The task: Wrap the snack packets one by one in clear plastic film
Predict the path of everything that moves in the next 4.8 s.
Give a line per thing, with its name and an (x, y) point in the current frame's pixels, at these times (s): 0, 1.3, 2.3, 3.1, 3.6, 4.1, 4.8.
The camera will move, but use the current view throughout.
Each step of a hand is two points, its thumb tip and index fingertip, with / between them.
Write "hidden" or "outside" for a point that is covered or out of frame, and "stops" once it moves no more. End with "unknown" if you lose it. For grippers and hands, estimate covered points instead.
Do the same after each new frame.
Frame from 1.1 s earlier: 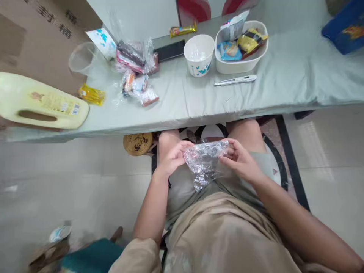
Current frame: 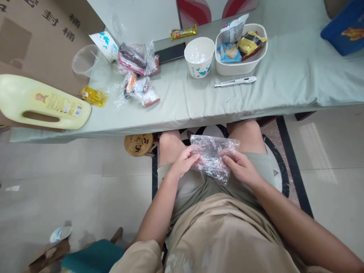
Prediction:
clear plastic film sheet: (213, 157) (214, 157) (209, 158) (212, 164) (212, 166) (211, 163) (214, 157)
left hand: (203, 155)/(202, 152) (202, 158)/(198, 153) (209, 157)/(209, 155) (213, 165)/(210, 161) (209, 163)/(206, 162) (212, 166)/(208, 166) (197, 150)/(197, 148)
right hand: (219, 157)/(218, 157) (223, 157)/(227, 142) (216, 160)/(219, 159) (213, 165)/(214, 154) (214, 162)/(214, 163) (215, 158)/(217, 161) (217, 155)/(220, 158)

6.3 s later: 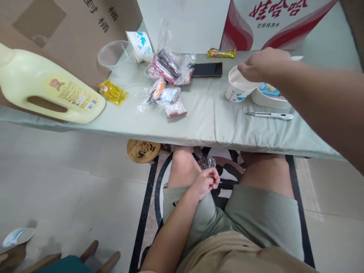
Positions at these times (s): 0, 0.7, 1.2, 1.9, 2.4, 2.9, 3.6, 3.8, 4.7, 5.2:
clear plastic film sheet: hidden hidden hidden (159, 81) (235, 134) (228, 201) (217, 181) (214, 181) (227, 178) (216, 168)
blue and pink snack packet: (169, 95) (169, 95) (169, 95) (154, 78) (225, 137) (222, 201) (212, 176) (209, 178) (220, 174) (210, 164)
white utility knife: (270, 115) (270, 115) (270, 115) (270, 115) (270, 115) (270, 115) (283, 124) (269, 164) (255, 197) (267, 189)
left hand: (214, 186)/(214, 178) (182, 156)/(180, 154) (184, 106)/(179, 100) (145, 75)/(145, 70) (227, 131)/(225, 137) (221, 210)/(213, 185) (212, 184)/(203, 163) (213, 179)/(198, 158) (229, 189)/(215, 168) (221, 174)/(202, 159)

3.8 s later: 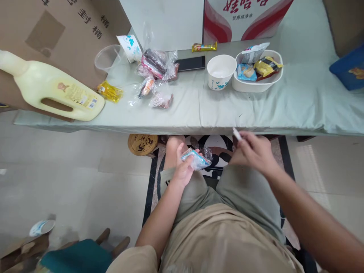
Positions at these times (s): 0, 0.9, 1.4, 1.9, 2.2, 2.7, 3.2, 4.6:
clear plastic film sheet: (196, 159) (208, 156) (197, 148) (203, 152) (213, 158) (214, 157) (206, 158) (202, 156)
blue and pink snack packet: (195, 159) (205, 156) (195, 147) (202, 153) (212, 157) (217, 159) (220, 160) (211, 161)
white utility knife: (241, 140) (227, 166) (240, 160) (262, 97) stops
left hand: (193, 156)/(184, 143) (209, 165)/(199, 149) (200, 152)/(187, 142) (204, 157)/(190, 147) (213, 159)/(204, 150) (209, 158)/(206, 157) (198, 152)/(194, 155) (205, 158)/(208, 157)
right hand: (238, 139)/(233, 136) (224, 169)/(217, 162) (238, 163)/(232, 154) (233, 135)/(232, 125) (214, 164)/(215, 160) (218, 164)/(220, 158) (228, 158)/(225, 153) (227, 166)/(227, 167)

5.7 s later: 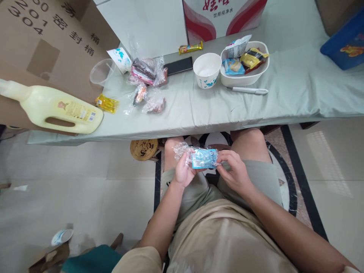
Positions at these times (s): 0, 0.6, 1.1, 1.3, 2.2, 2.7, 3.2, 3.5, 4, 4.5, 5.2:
clear plastic film sheet: (193, 156) (200, 162) (196, 160) (197, 158) (197, 161) (194, 156) (209, 187) (204, 167) (201, 163) (196, 167) (206, 156)
blue and pink snack packet: (204, 159) (197, 161) (198, 162) (196, 158) (194, 161) (191, 154) (206, 173) (213, 161) (219, 162) (214, 166) (214, 162)
left hand: (187, 151)/(195, 152) (181, 149)/(189, 150) (195, 165)/(190, 145) (194, 162)/(189, 146) (193, 164)/(188, 148) (190, 158)/(180, 143) (205, 180)/(203, 153) (195, 156)/(189, 148) (182, 146)/(180, 147) (181, 145)/(179, 154) (208, 163)/(204, 160)
right hand: (219, 163)/(216, 164) (225, 163)/(222, 152) (216, 168)/(220, 171) (222, 166)/(222, 168) (218, 175)/(222, 179) (213, 187)/(210, 189) (205, 182)/(202, 176) (210, 169)/(209, 166) (214, 168)/(215, 168) (210, 173)/(210, 170) (210, 169)/(212, 154)

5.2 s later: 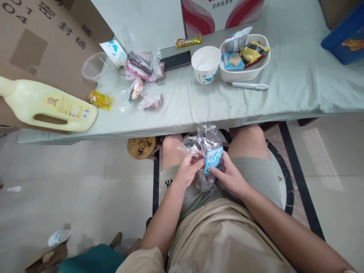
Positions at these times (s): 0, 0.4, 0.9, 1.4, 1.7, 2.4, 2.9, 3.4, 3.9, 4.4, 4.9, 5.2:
clear plastic film sheet: (205, 153) (209, 158) (196, 157) (193, 155) (195, 159) (206, 161) (205, 149) (206, 154) (208, 152) (207, 141) (214, 165) (209, 165)
blue and pink snack packet: (213, 159) (225, 161) (224, 158) (234, 142) (255, 61) (239, 59) stops
left hand: (207, 160)/(203, 157) (211, 160)/(210, 161) (184, 153)/(182, 155) (172, 148)/(171, 152) (179, 151)/(178, 154) (186, 152)/(189, 154) (181, 144)/(176, 150) (181, 144)/(175, 149) (175, 149)/(167, 148) (179, 158)/(177, 149) (168, 159)/(170, 162) (171, 145)/(171, 150)
right hand: (209, 167)/(211, 151) (216, 166)/(213, 157) (231, 159)/(220, 156) (227, 144)/(227, 138) (249, 75)/(251, 65) (232, 155)/(231, 140) (235, 152)/(241, 135) (237, 156)/(240, 135) (239, 157)/(236, 143) (241, 153)/(238, 149) (255, 156)/(251, 149) (242, 154)/(235, 147)

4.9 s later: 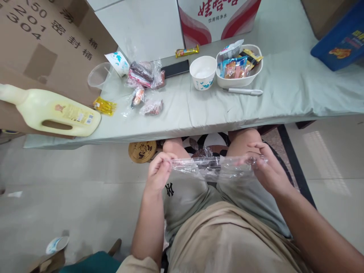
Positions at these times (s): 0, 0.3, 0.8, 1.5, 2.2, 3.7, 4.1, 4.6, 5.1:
clear plastic film sheet: (212, 167) (207, 167) (200, 184) (210, 164) (202, 160) (207, 166) (208, 171) (212, 164) (209, 175)
left hand: (168, 161)/(170, 164) (170, 148)/(171, 153) (191, 165)/(192, 165) (198, 159)/(194, 161) (194, 168)/(181, 149) (194, 166)/(194, 163) (196, 168)/(195, 168) (211, 175)/(206, 159) (210, 174)/(206, 166)
right hand: (251, 158)/(247, 151) (239, 156)/(233, 149) (205, 188)/(196, 173) (210, 158)/(212, 153) (219, 167)/(213, 156) (221, 168)/(215, 159) (217, 167)/(222, 165) (212, 173)/(213, 175) (211, 175)/(212, 168)

